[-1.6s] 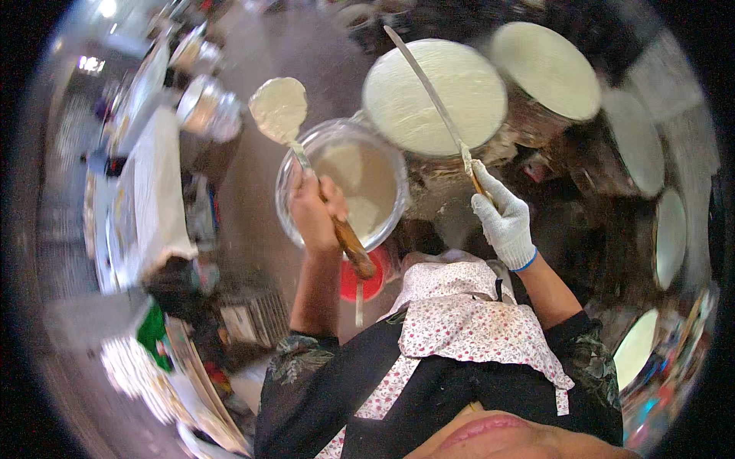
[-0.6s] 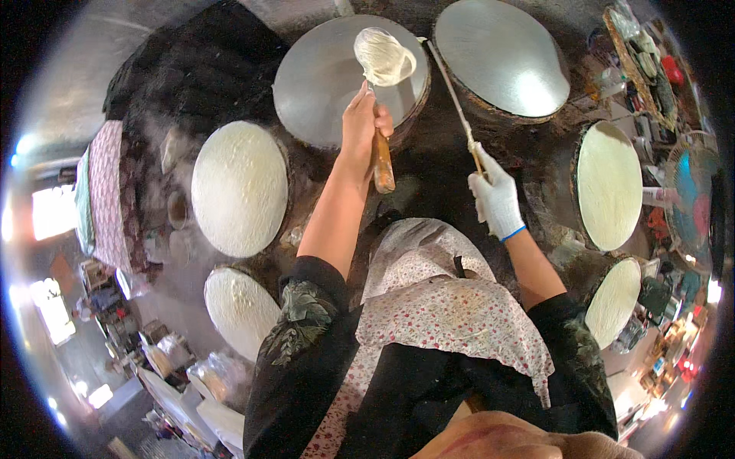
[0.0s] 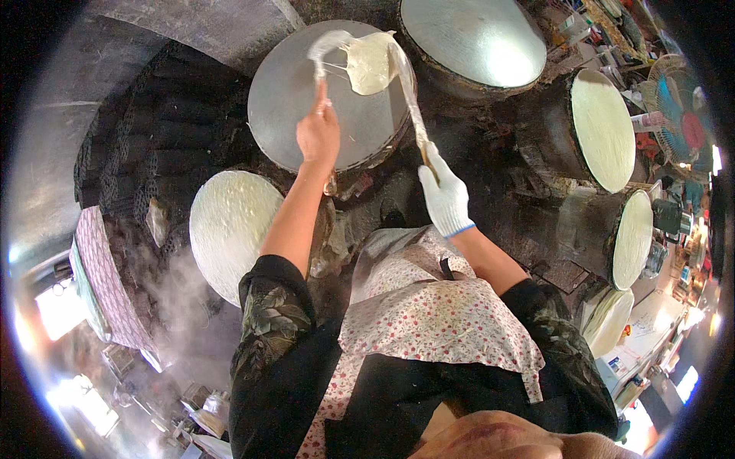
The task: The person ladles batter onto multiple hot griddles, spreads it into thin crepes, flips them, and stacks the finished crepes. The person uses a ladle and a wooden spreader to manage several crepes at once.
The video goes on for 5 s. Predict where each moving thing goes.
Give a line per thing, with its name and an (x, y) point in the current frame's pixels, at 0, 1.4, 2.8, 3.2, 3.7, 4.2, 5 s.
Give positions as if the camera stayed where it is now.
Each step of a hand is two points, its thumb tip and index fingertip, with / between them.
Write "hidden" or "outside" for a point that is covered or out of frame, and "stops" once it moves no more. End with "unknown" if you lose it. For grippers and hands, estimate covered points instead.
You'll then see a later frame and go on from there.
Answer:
metal ladle with wooden handle: (323, 98) (286, 213) (312, 219) (320, 220) (321, 232) (313, 242) (309, 225)
long flat spreader with wooden handle: (415, 112) (379, 77) (340, 71) (325, 88) (301, 120) (316, 111) (336, 131)
left hand: (322, 104)/(314, 77) (301, 238)/(283, 207) (340, 246)/(312, 224) (349, 245)/(318, 226) (352, 256)/(322, 237) (334, 257)/(306, 243) (332, 245)/(307, 230)
right hand: (419, 164)/(428, 140) (382, 113)/(383, 97) (371, 91)/(361, 79) (365, 92)/(353, 82) (360, 117)/(343, 108) (353, 106)/(342, 100) (406, 117)/(384, 110)

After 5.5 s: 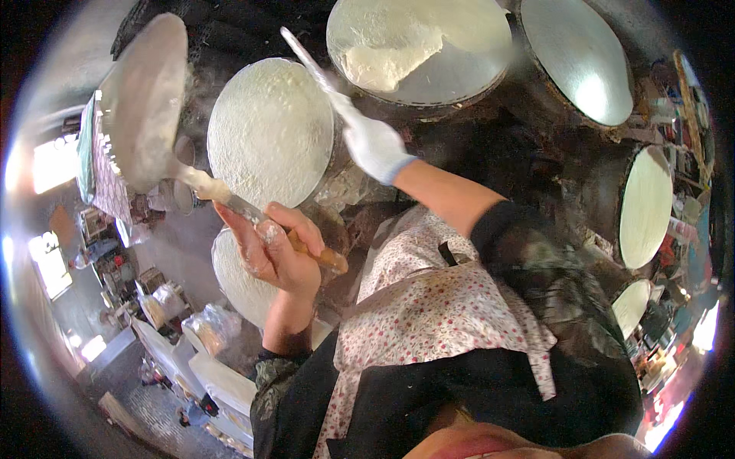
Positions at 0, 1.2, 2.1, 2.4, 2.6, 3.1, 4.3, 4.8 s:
metal ladle with wooden handle: (207, 186) (267, 209) (336, 166) (344, 156) (348, 147) (364, 127) (360, 126) (307, 153)
long flat spreader with wooden handle: (323, 83) (445, 86) (420, 98) (473, 40) (444, 64) (489, 34) (465, 91) (455, 72)
left hand: (263, 222)/(204, 195) (289, 247)/(262, 212) (359, 223)/(320, 175) (372, 213)/(328, 167) (373, 204)/(331, 158) (376, 161)/(346, 122) (340, 138)/(352, 127) (290, 143)/(271, 174)
right hand: (355, 128)/(342, 92) (438, 135)/(441, 106) (464, 137)/(460, 110) (491, 81)/(481, 64) (472, 116)/(468, 95) (499, 77)/(496, 70) (491, 144)/(494, 125) (461, 133)/(465, 112)

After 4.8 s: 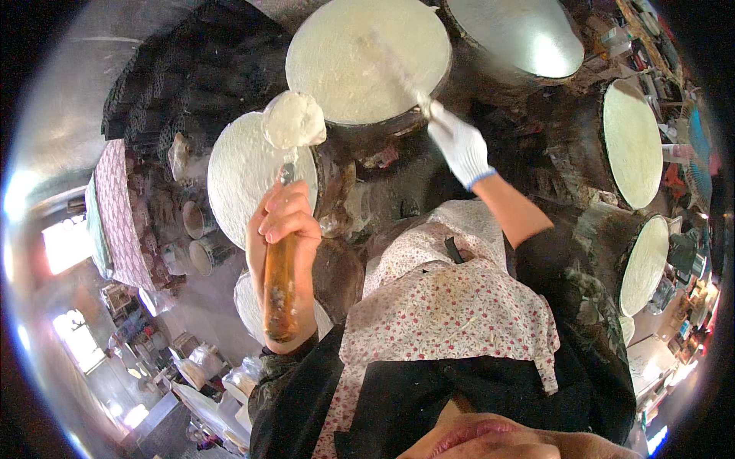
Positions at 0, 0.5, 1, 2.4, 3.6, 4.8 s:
metal ladle with wooden handle: (288, 184) outside (544, 49) (433, 17) (441, 30) (428, 33)
long flat spreader with wooden handle: (407, 80) (432, 75) (591, 90) (540, 21) (554, 25) outside
left hand: (273, 179)/(263, 206) outside (548, 39)/(545, 35) (432, 29)/(424, 9) (446, 52)/(431, 30) (441, 49)/(414, 36)
right hand: (428, 133)/(427, 113) (474, 118)/(464, 94) (588, 139)/(590, 125) (543, 65)/(540, 63) (544, 47)/(542, 42) (511, 19)/(505, 18)

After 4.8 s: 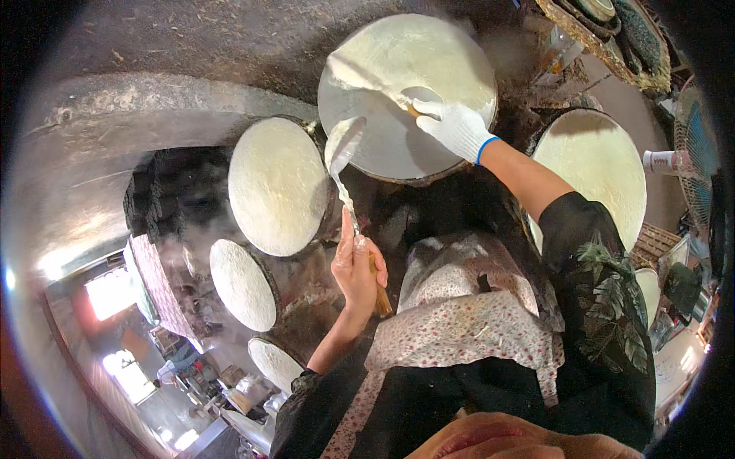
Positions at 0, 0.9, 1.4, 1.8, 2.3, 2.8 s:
metal ladle with wooden handle: (350, 211) (347, 221) (315, 194) (318, 172) (344, 205) (297, 174)
long flat spreader with wooden handle: (381, 87) (401, 87) (368, 78) (392, 84) (472, 114) (417, 90)
left hand: (362, 238)/(342, 211) (357, 246)/(342, 223) (325, 207)/(308, 184) (327, 184)/(314, 162) (349, 232)/(339, 203) (330, 216)/(287, 177)
right hand: (438, 110)/(434, 99) (438, 114)/(433, 104) (427, 108)/(433, 102) (444, 115)/(433, 101) (515, 163)/(510, 135) (417, 131)/(419, 103)

